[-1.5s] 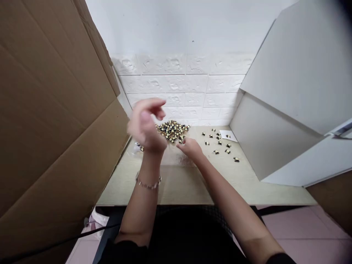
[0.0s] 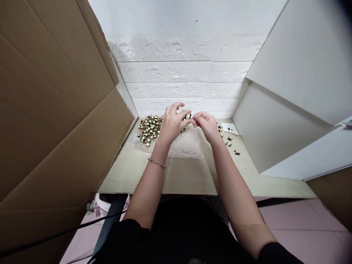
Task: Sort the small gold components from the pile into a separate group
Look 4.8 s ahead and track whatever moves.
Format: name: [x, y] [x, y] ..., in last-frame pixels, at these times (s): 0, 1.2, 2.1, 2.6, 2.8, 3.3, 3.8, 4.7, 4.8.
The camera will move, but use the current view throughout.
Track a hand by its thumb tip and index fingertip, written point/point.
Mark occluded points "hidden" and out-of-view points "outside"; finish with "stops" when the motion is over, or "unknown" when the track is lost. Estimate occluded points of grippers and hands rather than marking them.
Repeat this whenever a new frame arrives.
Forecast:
small gold and black component: [191, 120] [191, 116] [191, 116] [192, 117] [192, 113] [183, 112] [188, 117] [194, 117] [194, 117]
left hand: [190, 121]/[191, 111] [191, 119]/[191, 113] [192, 119]/[191, 116] [192, 118]/[190, 116] [191, 115]/[189, 114] [181, 109]/[189, 110] [181, 109]/[184, 105] [195, 121]/[194, 119] [195, 121]/[194, 119]
right hand: [195, 116]/[193, 118] [197, 115]/[196, 118] [197, 113]/[196, 117] [199, 112]/[196, 116] [201, 110]/[197, 112] [189, 115]/[186, 118] [195, 115]/[193, 116] stops

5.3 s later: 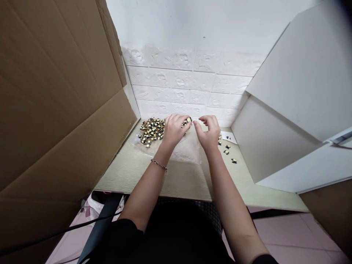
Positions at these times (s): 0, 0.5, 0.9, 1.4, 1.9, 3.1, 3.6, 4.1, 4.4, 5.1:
right hand: [197, 122]/[198, 120] [197, 121]/[195, 124] [200, 121]/[198, 124] [203, 120]/[201, 122] [189, 125]/[189, 125] [190, 125]/[188, 126] [196, 122]/[194, 124] [191, 125]/[189, 126] [198, 122]/[196, 124] [208, 117]/[202, 118]

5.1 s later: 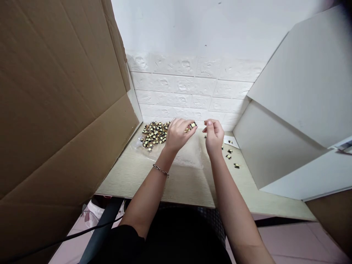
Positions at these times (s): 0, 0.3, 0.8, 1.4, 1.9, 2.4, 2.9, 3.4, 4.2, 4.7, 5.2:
right hand: [210, 122]/[204, 123] [200, 124]/[197, 125] [203, 123]/[201, 125] [202, 123]/[201, 129] [197, 126]/[196, 128] [209, 120]/[203, 125] [202, 123]/[202, 128] [206, 122]/[205, 126] [245, 111]/[229, 107] unknown

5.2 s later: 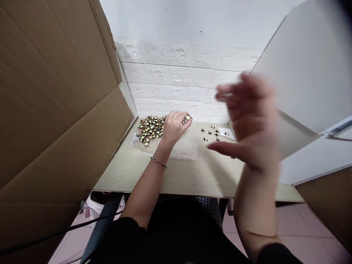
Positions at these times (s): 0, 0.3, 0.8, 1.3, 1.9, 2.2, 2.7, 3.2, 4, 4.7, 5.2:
small gold and black component: [188, 117] [186, 116] [191, 119] [194, 120] [186, 147] [186, 147] [186, 134] [188, 121] [189, 120] [190, 116] [192, 117]
left hand: [191, 120]/[190, 116] [190, 118]/[188, 114] [191, 121]/[193, 118] [195, 124]/[196, 118] [189, 132]/[187, 134] [180, 149]/[180, 146] [184, 138]/[182, 135] [190, 124]/[188, 121] [192, 124]/[192, 117] [192, 119]/[192, 113] [195, 121]/[194, 114]
right hand: [212, 134]/[226, 93] [186, 133]/[194, 108] [194, 118]/[192, 120] [198, 117]/[196, 119] [191, 125]/[189, 127] [194, 145]/[188, 141] [192, 135]/[190, 137] [196, 123]/[191, 122] [198, 122]/[195, 119] [200, 116]/[198, 115] [199, 117]/[197, 116]

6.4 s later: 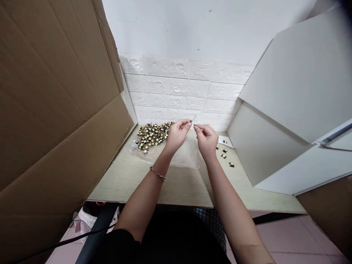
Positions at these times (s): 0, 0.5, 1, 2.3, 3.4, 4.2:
small gold and black component: [190, 122] [190, 123] [186, 124] [196, 130] [195, 129] [193, 129]
left hand: [191, 123]/[192, 122] [190, 123]/[191, 124] [188, 126]/[188, 122] [198, 132]/[200, 133] [195, 128]/[194, 131] [193, 127]/[193, 131]

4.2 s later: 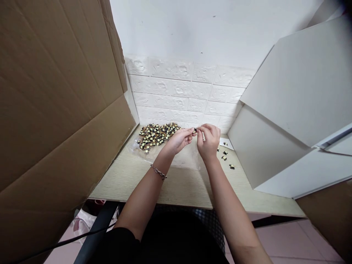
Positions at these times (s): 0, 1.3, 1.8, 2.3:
left hand: [195, 128]/[195, 132] [194, 127]/[194, 130] [193, 128]/[194, 124] [195, 132]/[195, 128]

